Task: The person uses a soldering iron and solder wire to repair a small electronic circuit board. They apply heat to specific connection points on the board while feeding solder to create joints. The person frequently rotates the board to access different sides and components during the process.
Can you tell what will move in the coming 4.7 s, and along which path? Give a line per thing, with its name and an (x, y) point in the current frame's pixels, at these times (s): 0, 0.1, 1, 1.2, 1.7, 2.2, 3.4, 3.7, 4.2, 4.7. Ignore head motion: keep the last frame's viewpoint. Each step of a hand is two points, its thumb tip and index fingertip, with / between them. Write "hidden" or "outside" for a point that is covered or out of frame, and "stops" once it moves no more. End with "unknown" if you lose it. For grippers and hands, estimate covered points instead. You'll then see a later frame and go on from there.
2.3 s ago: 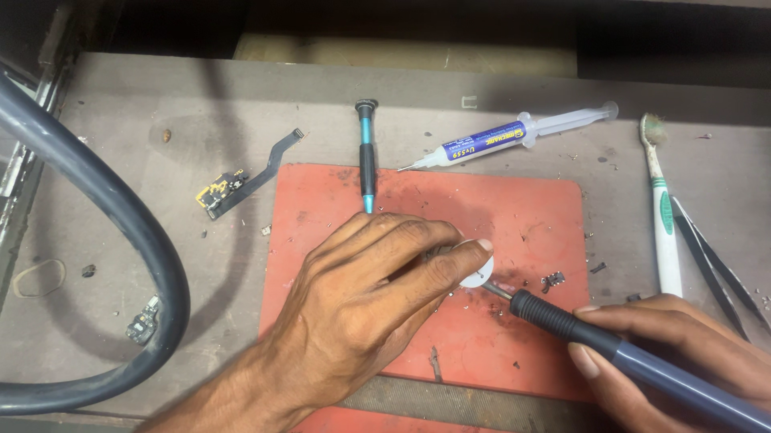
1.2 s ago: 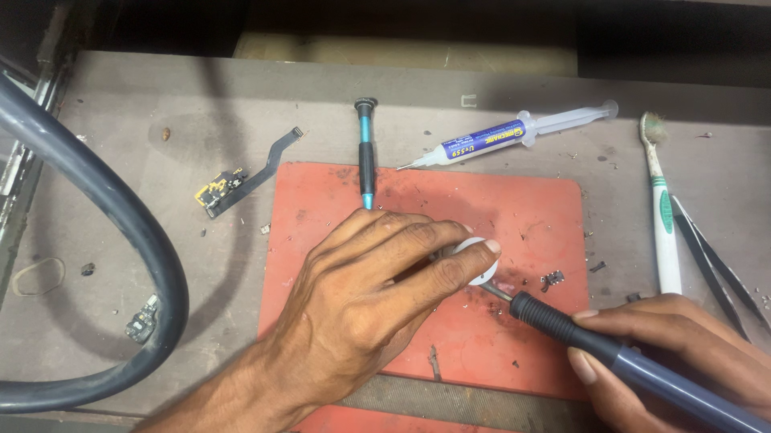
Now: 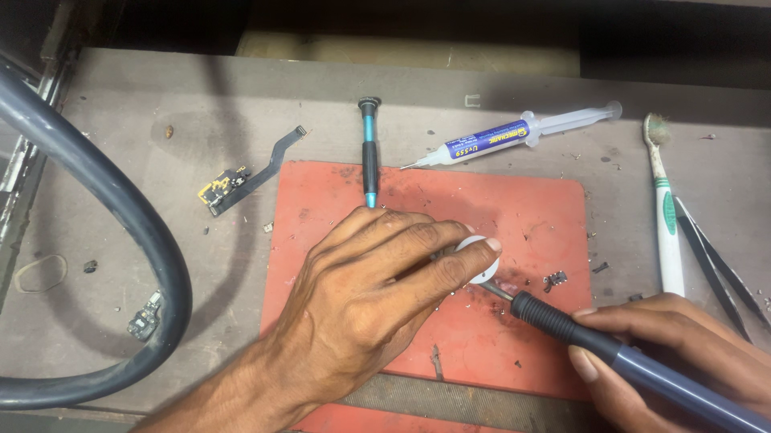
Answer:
white solder wire spool: (475, 261) (475, 261) (475, 261) (477, 263) (480, 262) (457, 241) (455, 238) (459, 239) stops
left hand: (453, 277)/(481, 250) (450, 276)/(481, 249) (454, 280)/(481, 250) (450, 284)/(479, 255) (439, 286)/(483, 252) (445, 263)/(464, 201) (441, 263)/(463, 210) (447, 263)/(464, 207) stops

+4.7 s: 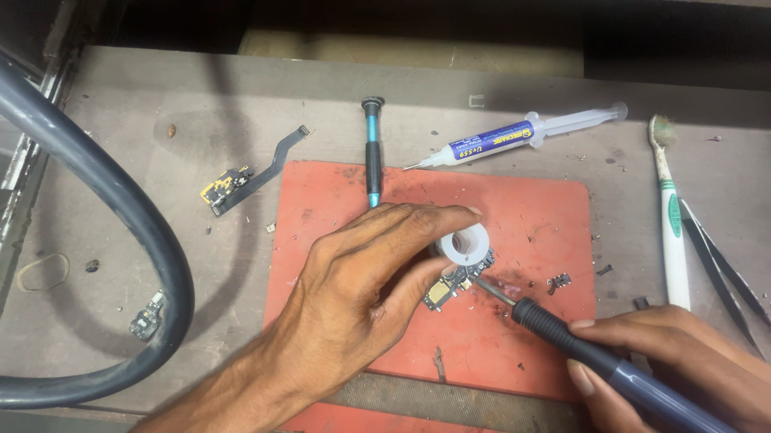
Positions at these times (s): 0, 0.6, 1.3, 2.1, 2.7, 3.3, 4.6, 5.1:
blue soldering iron with black grip: (606, 363) (592, 379) (570, 399) (592, 386) (592, 387) (591, 387) (611, 359) (621, 363)
white solder wire spool: (463, 243) (463, 241) (462, 238) (459, 233) (429, 221) stops
left hand: (450, 268)/(466, 213) (446, 266)/(467, 211) (447, 264)/(468, 209) (442, 262)/(460, 201) (433, 247)/(438, 189) (460, 314)/(433, 295) (448, 299)/(433, 281) (442, 302)/(433, 273)
right hand: (571, 351)/(585, 318) (564, 365)/(572, 334) (552, 407)/(548, 363) (559, 369)/(573, 343) (562, 381)/(567, 349) (565, 374)/(580, 341) (586, 353)/(591, 323) (597, 358)/(601, 331)

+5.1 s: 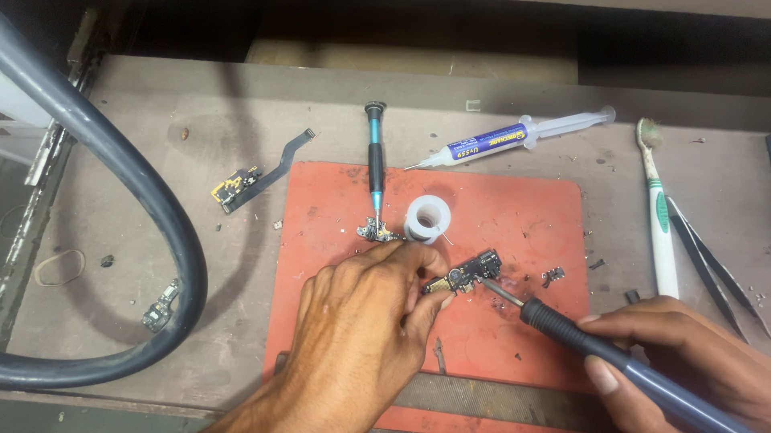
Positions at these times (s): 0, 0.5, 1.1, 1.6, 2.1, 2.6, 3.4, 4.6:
blue soldering iron with black grip: (616, 357) (626, 370) (647, 389) (637, 385) (633, 389) (626, 394) (617, 390) (595, 404)
small black circuit board: (463, 274) (468, 281) (479, 272) (477, 276) (471, 280) (464, 289) (462, 285) (461, 282)
left hand: (442, 297)/(433, 269) (444, 302)/(437, 286) (458, 304)/(465, 289) (466, 307)/(480, 284) (460, 310)/(471, 286) (457, 318)/(470, 293) (455, 315)/(470, 292) (453, 312)/(465, 294)
right hand: (592, 353)/(597, 327) (610, 369)/(610, 336) (648, 399)/(660, 349) (630, 396)/(634, 349) (631, 401)/(634, 353) (624, 413)/(625, 360) (610, 401)/(614, 351) (603, 392)/(600, 377)

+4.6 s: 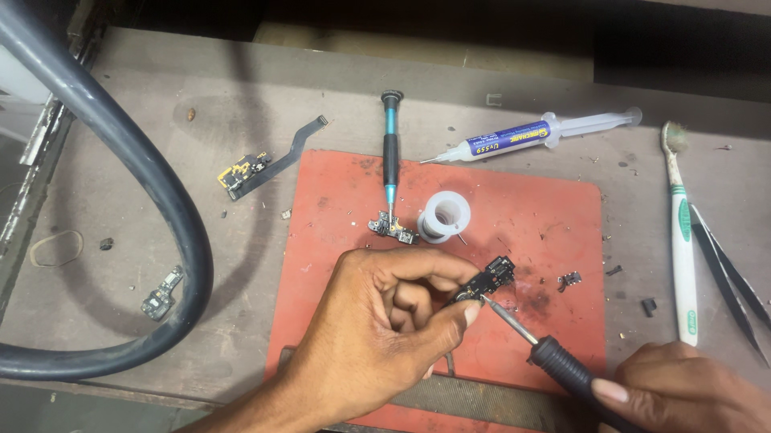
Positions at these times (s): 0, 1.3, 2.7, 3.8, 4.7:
blue soldering iron with black grip: (608, 410) (627, 391) (625, 400) (614, 402) (611, 401)
left hand: (472, 315)/(485, 297) (476, 310)/(493, 283) (466, 309)/(485, 274) stops
right hand: (617, 398)/(614, 383) (617, 392)/(634, 351) (630, 421)/(618, 380) (624, 407)/(644, 408) (613, 426)/(617, 412)

